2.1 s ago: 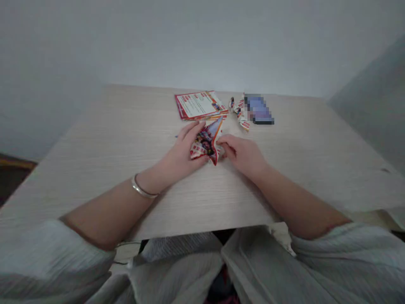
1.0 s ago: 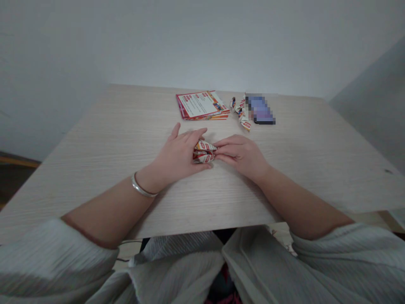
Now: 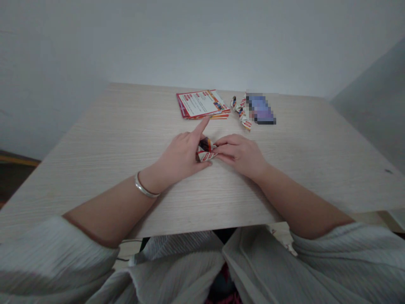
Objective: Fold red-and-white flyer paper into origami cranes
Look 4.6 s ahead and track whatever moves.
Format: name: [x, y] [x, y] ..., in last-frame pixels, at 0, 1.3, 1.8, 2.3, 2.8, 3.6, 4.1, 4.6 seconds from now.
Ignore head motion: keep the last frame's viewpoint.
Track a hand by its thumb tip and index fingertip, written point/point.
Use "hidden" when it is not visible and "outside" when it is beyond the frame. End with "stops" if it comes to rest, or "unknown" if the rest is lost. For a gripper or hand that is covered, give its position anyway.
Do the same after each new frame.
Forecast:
partly folded red-and-white flyer: [206, 149] [212, 140] [212, 140] [204, 146] [205, 148] [208, 143] [207, 142] [208, 139]
left hand: [211, 161]/[210, 116] [206, 150]/[206, 154] [206, 160]/[208, 148] [216, 169]/[201, 114] [212, 159]/[209, 118] [216, 152]/[214, 137] [212, 144]/[209, 142] [211, 144]/[206, 135]
right hand: [213, 156]/[211, 156] [224, 148]/[221, 145] [229, 144]/[223, 144] [219, 146]/[213, 148] [214, 153]/[209, 153] [217, 144]/[214, 141] [219, 144]/[213, 139] [220, 142]/[215, 139]

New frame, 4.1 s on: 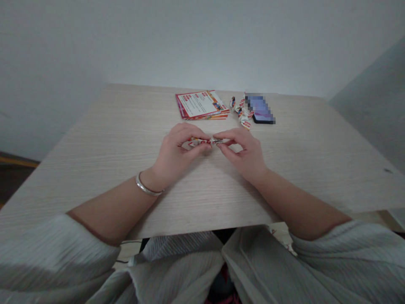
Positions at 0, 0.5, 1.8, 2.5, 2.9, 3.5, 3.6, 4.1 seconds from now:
partly folded red-and-white flyer: [206, 142] [207, 139] [212, 132] [209, 139] [204, 135] [207, 136] stops
left hand: [211, 144]/[208, 142] [210, 144]/[205, 135] [208, 147]/[209, 146] [209, 147]/[212, 139] [210, 152]/[195, 107] [212, 149]/[211, 135] [212, 148]/[211, 138] [212, 149]/[210, 144]
right hand: [218, 144]/[212, 139] [219, 142]/[214, 139] [219, 145]/[214, 141] [218, 147]/[215, 148] [220, 147]/[215, 149] [223, 145]/[218, 145] [222, 145]/[218, 145] [221, 147]/[219, 150]

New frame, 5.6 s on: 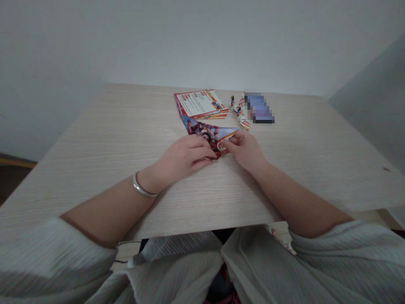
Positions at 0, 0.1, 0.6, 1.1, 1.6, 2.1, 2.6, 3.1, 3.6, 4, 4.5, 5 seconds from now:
partly folded red-and-white flyer: [210, 136] [215, 139] [211, 146] [211, 149] [209, 142] [205, 140] [209, 141] [207, 135] [212, 138] stops
left hand: [215, 161]/[214, 159] [217, 167]/[216, 154] [217, 166]/[215, 120] [211, 168]/[214, 130] [208, 157]/[214, 124] [210, 149]/[207, 139] [207, 143]/[209, 142] [211, 145]/[209, 127] [208, 143]/[208, 144] [210, 144]/[206, 149] stops
right hand: [217, 141]/[219, 140] [218, 141]/[221, 139] [218, 147]/[221, 139] [222, 146]/[212, 145] [219, 146]/[214, 146] [215, 144]/[220, 139] [216, 145]/[213, 143] [219, 141]/[218, 144] [218, 142]/[217, 145] [216, 144]/[215, 148] [216, 145]/[214, 149] [215, 146]/[214, 151]

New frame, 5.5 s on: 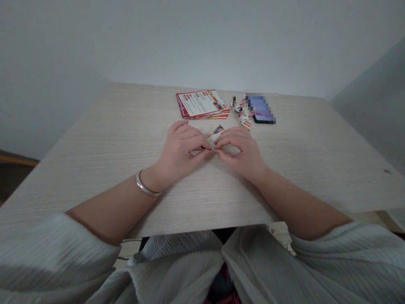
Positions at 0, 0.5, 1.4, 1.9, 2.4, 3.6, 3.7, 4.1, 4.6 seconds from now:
left hand: [210, 148]/[206, 153] [209, 147]/[205, 152] [205, 145]/[205, 150] [203, 150]/[207, 159] [196, 145]/[209, 133] [212, 166]/[215, 164] [211, 167]/[214, 163] [213, 173]/[221, 164] [210, 166]/[212, 159]
right hand: [217, 149]/[216, 152] [220, 146]/[219, 149] [229, 140]/[224, 134] [227, 135]/[231, 118] [231, 137]/[227, 137] [224, 148]/[231, 129] [224, 149]/[229, 136] [224, 148]/[223, 150] [227, 152]/[218, 150]

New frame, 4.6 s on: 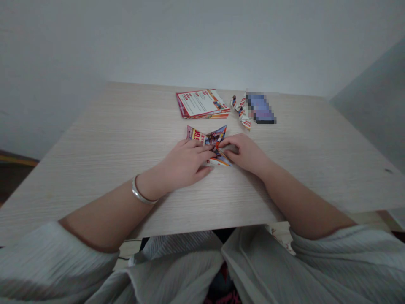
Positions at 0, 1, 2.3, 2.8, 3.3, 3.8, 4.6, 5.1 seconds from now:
left hand: [210, 167]/[212, 159] [218, 170]/[207, 116] [209, 155]/[204, 112] [206, 150]/[209, 117] [199, 150]/[205, 145] [210, 168]/[214, 156] [211, 162]/[207, 150] [208, 160]/[205, 148]
right hand: [226, 152]/[218, 151] [216, 155]/[209, 157] [217, 154]/[213, 155] [218, 151]/[214, 152] [218, 144]/[220, 142] [218, 146]/[220, 131] [222, 146]/[224, 139] [221, 154]/[214, 150]

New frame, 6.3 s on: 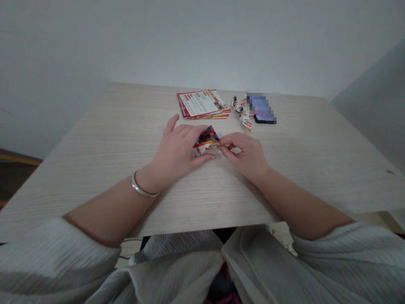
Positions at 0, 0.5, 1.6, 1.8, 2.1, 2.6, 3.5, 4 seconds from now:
partly folded red-and-white flyer: [207, 142] [208, 147] [214, 140] [214, 142] [214, 143] [214, 143] [213, 140] [215, 134]
left hand: [214, 153]/[209, 133] [214, 150]/[213, 143] [213, 146]/[209, 149] [213, 147]/[210, 150] [213, 148]/[210, 152] [211, 148]/[207, 152] [210, 145]/[205, 150] [199, 134]/[202, 135]
right hand: [220, 147]/[217, 149] [217, 148]/[214, 147] [219, 145]/[217, 150] [218, 146]/[216, 150] [218, 149]/[216, 152] [222, 148]/[219, 150] [225, 146]/[223, 147] [227, 135]/[231, 135]

